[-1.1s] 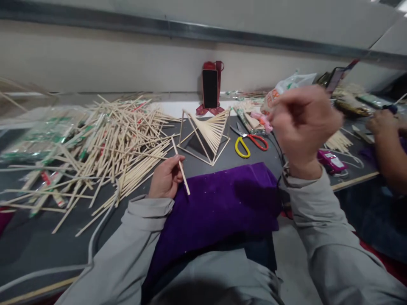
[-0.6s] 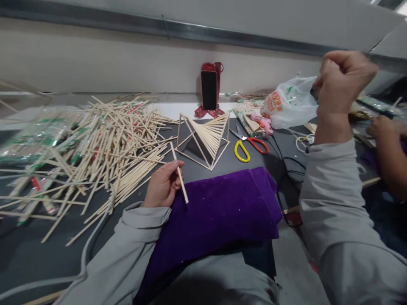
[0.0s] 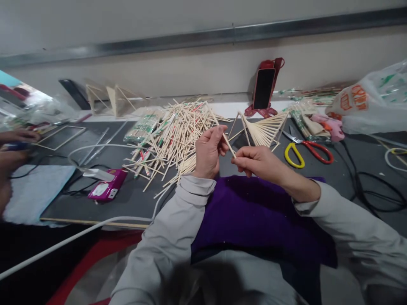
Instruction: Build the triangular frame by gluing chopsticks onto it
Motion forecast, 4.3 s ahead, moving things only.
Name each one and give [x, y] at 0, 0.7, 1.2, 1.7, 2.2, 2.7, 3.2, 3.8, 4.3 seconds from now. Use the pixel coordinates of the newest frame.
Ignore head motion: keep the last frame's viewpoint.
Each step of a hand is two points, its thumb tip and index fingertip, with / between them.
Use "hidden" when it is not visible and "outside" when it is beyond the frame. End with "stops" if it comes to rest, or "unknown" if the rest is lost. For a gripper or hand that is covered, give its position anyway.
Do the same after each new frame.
single wooden chopstick: [224, 136] [220, 132] [225, 135] [222, 137] [235, 141] [227, 145] [225, 145] [229, 147] [224, 146]
left hand: [224, 126]/[226, 130] [233, 140]/[228, 145] [239, 148]/[234, 149] [230, 142]/[226, 147] [239, 154]/[237, 155] [236, 146]/[230, 151] [234, 147]/[229, 151] [236, 149]/[232, 156] [230, 146]/[228, 152]
right hand: [233, 161]/[236, 168] [235, 164]/[228, 162] [238, 168]/[235, 167] [233, 163]/[233, 166] [234, 167]/[235, 169] [235, 173]/[235, 174] [236, 163]/[235, 167] [234, 166]/[236, 171] [229, 179]/[229, 180]

